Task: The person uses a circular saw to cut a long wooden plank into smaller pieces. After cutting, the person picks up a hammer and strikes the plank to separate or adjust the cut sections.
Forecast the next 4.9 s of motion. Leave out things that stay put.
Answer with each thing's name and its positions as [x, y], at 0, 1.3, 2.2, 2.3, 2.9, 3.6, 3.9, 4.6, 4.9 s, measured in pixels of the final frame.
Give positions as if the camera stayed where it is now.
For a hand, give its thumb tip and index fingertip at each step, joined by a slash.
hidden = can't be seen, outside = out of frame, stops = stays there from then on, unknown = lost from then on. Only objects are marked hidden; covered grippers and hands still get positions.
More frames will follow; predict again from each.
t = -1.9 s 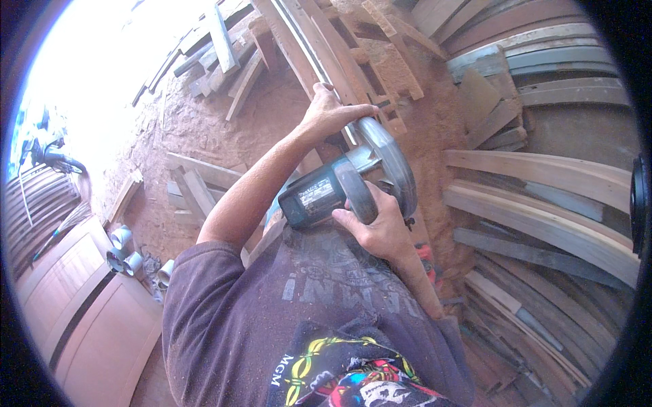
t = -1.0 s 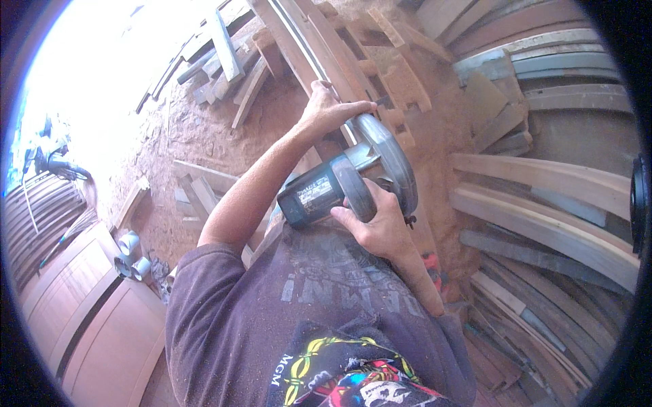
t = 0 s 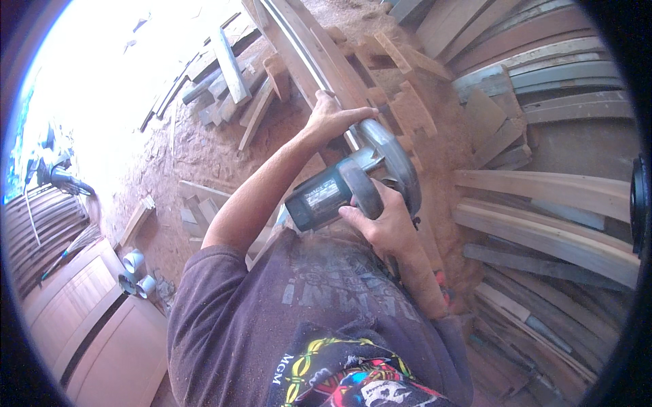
teal and silver circular saw: [360, 177] [357, 163] [352, 161] [352, 160] [352, 155] [354, 151] [354, 150] [355, 145] [358, 144]
left hand: [374, 113]/[325, 99] [375, 95]/[322, 82] [372, 95]/[331, 85] [372, 95]/[331, 85] [377, 91]/[331, 78] [376, 88]/[336, 73] [377, 88]/[335, 74] [382, 87]/[341, 71] [361, 91]/[366, 75]
right hand: [343, 210]/[353, 201] [344, 192]/[353, 192] [338, 192]/[347, 186] [338, 192]/[348, 186] [338, 187]/[347, 182] [341, 186]/[348, 175] [343, 185]/[347, 170] [343, 177]/[349, 168] [344, 177]/[348, 165]

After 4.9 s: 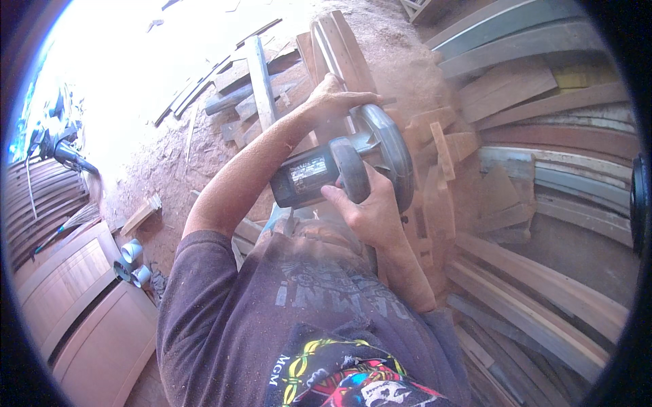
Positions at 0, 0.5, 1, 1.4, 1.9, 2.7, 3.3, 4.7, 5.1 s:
teal and silver circular saw: [346, 161] [344, 159] [345, 157] [337, 149] [324, 142] [302, 117] [287, 95] [379, 345] [396, 368]
left hand: [357, 110]/[363, 95] [376, 104]/[362, 99] [379, 98]/[371, 96] [343, 107]/[365, 87] [347, 87]/[350, 80] [338, 50]/[334, 67] [329, 35]/[326, 51] [443, 298]/[417, 229] [288, 295]/[277, 282]
right hand: [324, 189]/[331, 177] [327, 190]/[335, 177] [323, 188]/[334, 178] [316, 182]/[328, 159] [294, 178]/[308, 156] [260, 145]/[273, 136] [248, 116]/[257, 106] [348, 380]/[365, 364] [389, 377]/[396, 364]

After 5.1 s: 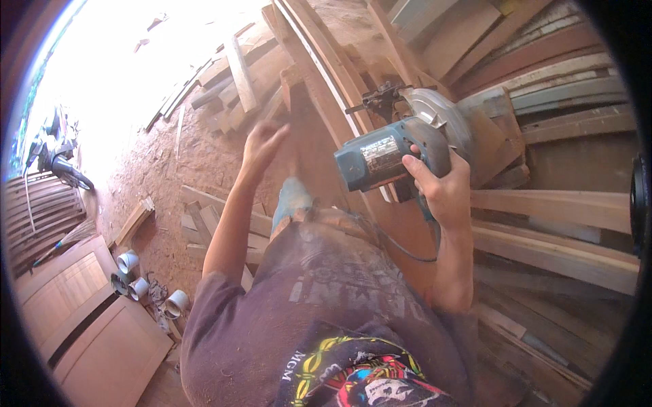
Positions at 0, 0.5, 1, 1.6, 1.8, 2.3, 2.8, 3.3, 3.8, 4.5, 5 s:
teal and silver circular saw: [410, 142] [388, 153] [394, 146] [416, 169] [410, 168] [378, 164] [389, 168] [360, 163] [382, 167] [379, 166] [368, 164]
left hand: [289, 128]/[280, 129] [287, 144]/[283, 138] [450, 196]/[440, 172] [413, 160]/[404, 161] [404, 160]/[395, 162] [402, 167]/[398, 167] [424, 188]/[451, 165] [404, 204]/[406, 203] [410, 198]/[437, 208] [408, 197]/[425, 195] [404, 187]/[416, 196]
right hand: [407, 154]/[410, 143] [385, 159]/[390, 147] [397, 195]/[407, 170] [437, 184]/[434, 171] [424, 125]/[419, 114] [367, 85]/[371, 90] [367, 80]/[373, 87] [384, 79]/[387, 85] [438, 218]/[441, 193] [451, 198]/[435, 201] [431, 209]/[435, 206]

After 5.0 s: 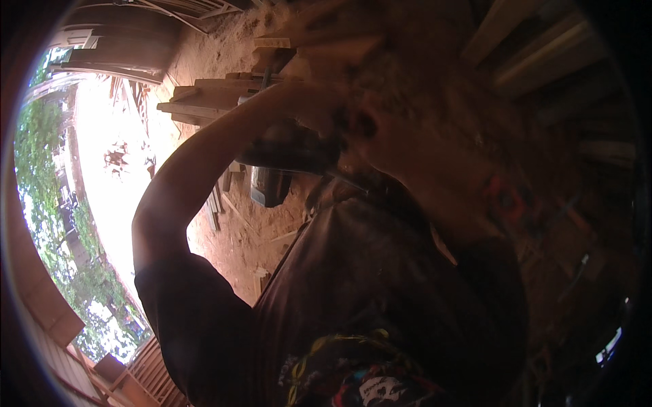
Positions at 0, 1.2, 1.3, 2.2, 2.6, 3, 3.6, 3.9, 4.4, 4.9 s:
teal and silver circular saw: [282, 151] [284, 149] [292, 143] [293, 144] [291, 139] [285, 137] [319, 124] [394, 158] [388, 190] [377, 217]
left hand: [318, 134]/[343, 122] [334, 134]/[361, 126] [342, 128]/[370, 123] [341, 131]/[384, 111] [346, 121]/[380, 104] [369, 106]/[399, 87] [425, 193]/[445, 133] [504, 218]/[526, 191] [477, 208]/[482, 188] [422, 162]/[427, 126]
right hand: [343, 129]/[351, 120] [349, 125]/[355, 111] [360, 123]/[367, 109] [361, 127]/[366, 111] [364, 126]/[368, 107] [307, 157]/[303, 128] [328, 139]/[336, 125] [427, 211]/[430, 187] [416, 230]/[412, 213] [388, 247]/[398, 235]

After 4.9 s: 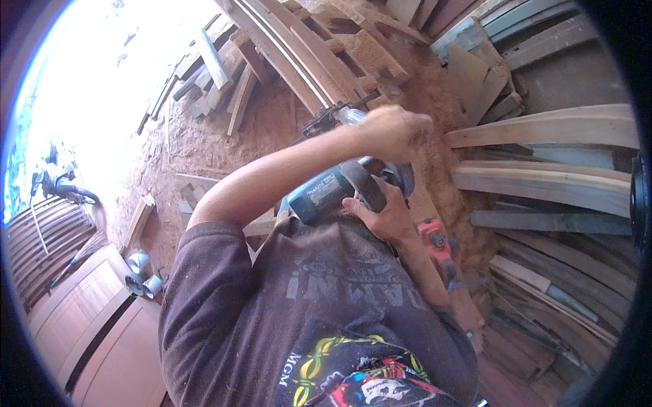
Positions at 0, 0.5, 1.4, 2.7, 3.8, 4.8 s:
teal and silver circular saw: [351, 173] [352, 168] [345, 157] [324, 136] [311, 117] [291, 85]
left hand: [408, 155]/[423, 137] [370, 103]/[329, 82] [358, 92]/[311, 80] [342, 72]/[297, 66] [328, 55]/[285, 54] [309, 26]/[276, 32]
right hand: [347, 201]/[358, 197] [344, 199]/[354, 192] [334, 189]/[344, 183] [312, 166]/[323, 160] [294, 148]/[305, 141] [267, 109]/[277, 103]

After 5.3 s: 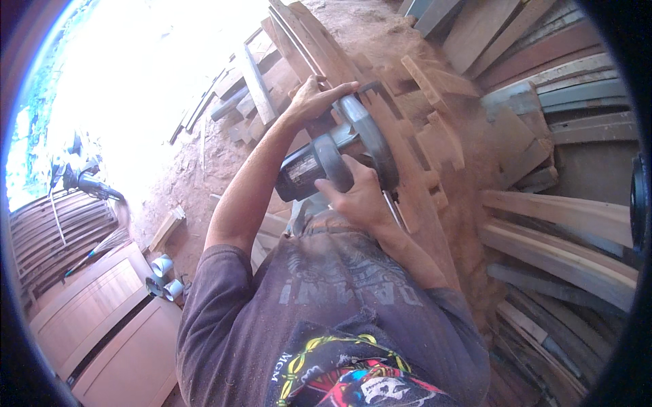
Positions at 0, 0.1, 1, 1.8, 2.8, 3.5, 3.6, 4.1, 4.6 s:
teal and silver circular saw: [336, 151] [333, 148] [321, 130] [311, 113] [298, 93] [293, 84] [292, 82] [285, 71] [275, 60]
left hand: [356, 88]/[320, 84] [353, 86]/[318, 83] [319, 92]/[315, 71] [307, 79]/[307, 58] [295, 66]/[298, 44] [291, 57]/[290, 35] [291, 55]/[289, 33] [288, 49]/[285, 27] [275, 39]/[280, 20]
right hand: [321, 181]/[326, 169] [319, 179]/[324, 167] [303, 157]/[312, 145] [293, 134]/[298, 124] [278, 111]/[285, 104] [270, 97]/[277, 91] [269, 95]/[277, 89] [261, 82]/[270, 76] [248, 69]/[258, 60]

